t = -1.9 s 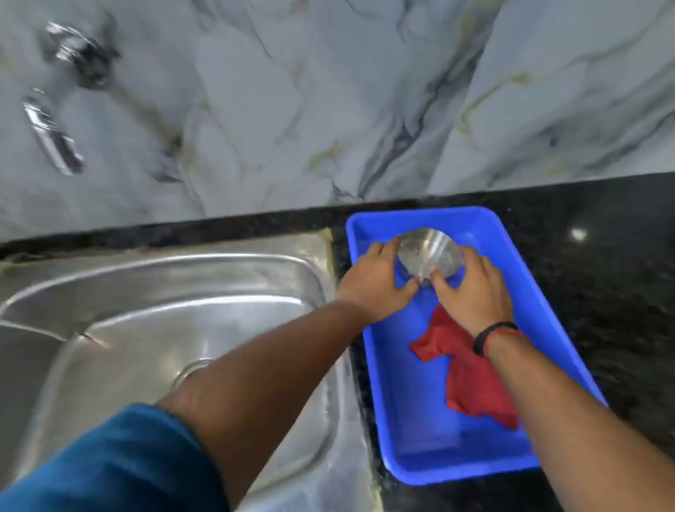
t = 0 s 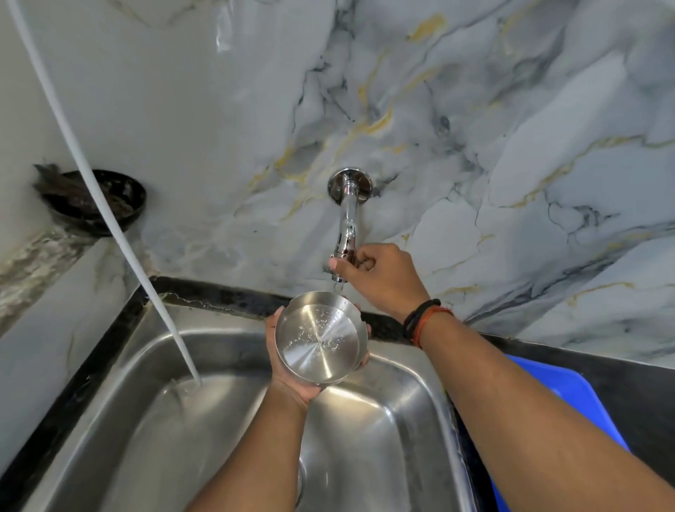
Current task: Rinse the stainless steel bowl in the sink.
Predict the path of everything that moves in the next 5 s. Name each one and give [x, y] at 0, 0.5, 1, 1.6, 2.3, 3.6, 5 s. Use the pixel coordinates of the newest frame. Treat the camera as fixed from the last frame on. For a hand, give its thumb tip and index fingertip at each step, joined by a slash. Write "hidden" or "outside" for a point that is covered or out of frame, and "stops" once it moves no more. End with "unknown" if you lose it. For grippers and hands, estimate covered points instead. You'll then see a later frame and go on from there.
stainless steel bowl: hidden [324, 326] [327, 322] [329, 336] [318, 336] [292, 324] [306, 354]
right hand: [330, 259]/[357, 277] [330, 256]/[367, 277] [328, 255]/[366, 282] [327, 252]/[362, 281] [326, 244]/[341, 263] [334, 250]/[337, 251] [353, 247]/[331, 261]

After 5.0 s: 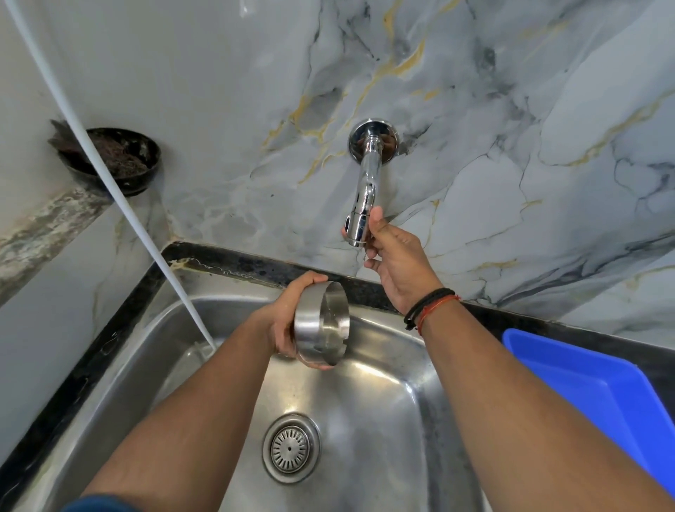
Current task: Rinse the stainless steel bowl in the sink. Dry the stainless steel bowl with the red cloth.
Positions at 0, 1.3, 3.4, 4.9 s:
stainless steel bowl: [322, 323] [315, 317] [482, 368] [350, 335]
red cloth: hidden [621, 491] outside [341, 395]
left hand: [332, 281]/[341, 322] [320, 274]/[340, 304] [458, 330]/[500, 343] [331, 326]/[354, 345]
right hand: [372, 206]/[349, 224] [354, 302]/[363, 323] outside/[598, 511] [344, 385]/[347, 391]

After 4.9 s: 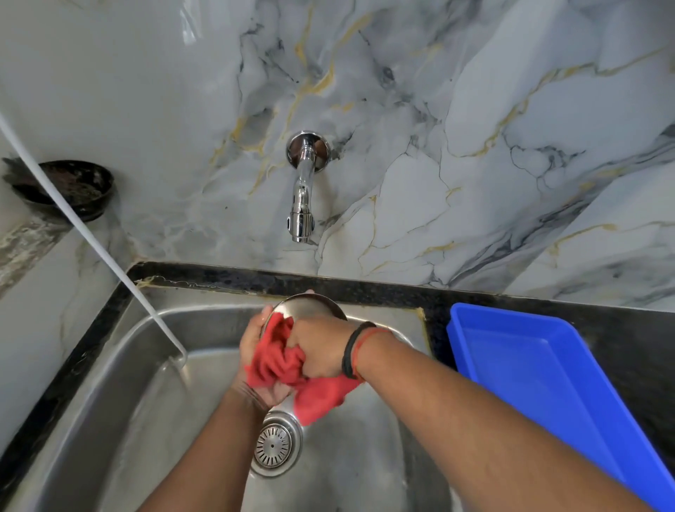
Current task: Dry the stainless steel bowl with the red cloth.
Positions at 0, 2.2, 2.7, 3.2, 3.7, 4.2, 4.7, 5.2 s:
stainless steel bowl: [306, 322] [290, 346] [300, 332] [312, 339] [320, 357] [327, 353] [324, 369] [329, 352]
red cloth: [295, 369] [288, 321] [343, 339] [349, 351] [359, 364] [362, 378] [358, 388] [345, 400]
left hand: [289, 317]/[310, 330] [263, 313]/[295, 301] [277, 316]/[301, 309] [293, 313]/[295, 327] [317, 317]/[299, 335] [323, 318]/[334, 274] [318, 330]/[330, 283] [293, 337]/[299, 330]
right hand: [301, 364]/[304, 368] [316, 302]/[298, 294] [331, 334]/[334, 312] [338, 336]/[334, 312] [344, 344]/[336, 328] [360, 358]/[353, 341] [352, 371]/[350, 365] [347, 379]/[348, 375]

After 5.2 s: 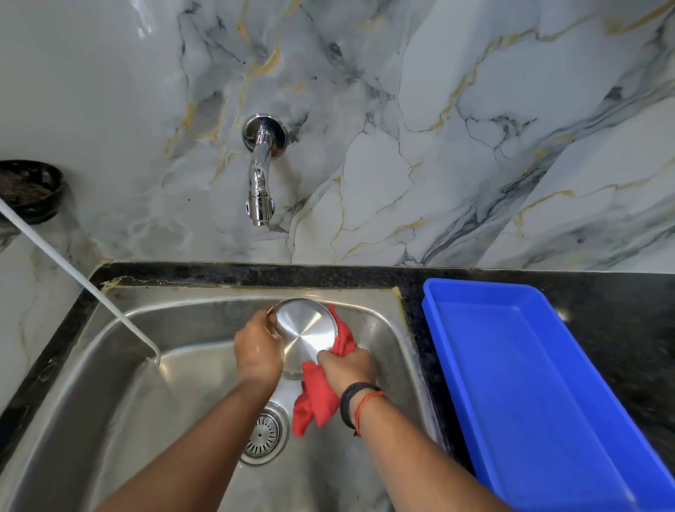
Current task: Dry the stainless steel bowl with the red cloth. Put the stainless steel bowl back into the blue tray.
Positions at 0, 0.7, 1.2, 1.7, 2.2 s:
stainless steel bowl: [303, 335] [307, 332] [333, 303] [460, 326] [487, 333]
red cloth: [320, 378] [326, 373] [354, 346] [565, 382] [545, 423]
left hand: [266, 323]/[272, 316] [270, 317]/[275, 285] [302, 281]/[304, 255] [438, 280]/[439, 302] [463, 305]/[459, 313]
right hand: [322, 359]/[323, 355] [328, 355]/[328, 349] [355, 323]/[358, 319] [535, 347]/[549, 360] [518, 416]/[524, 399]

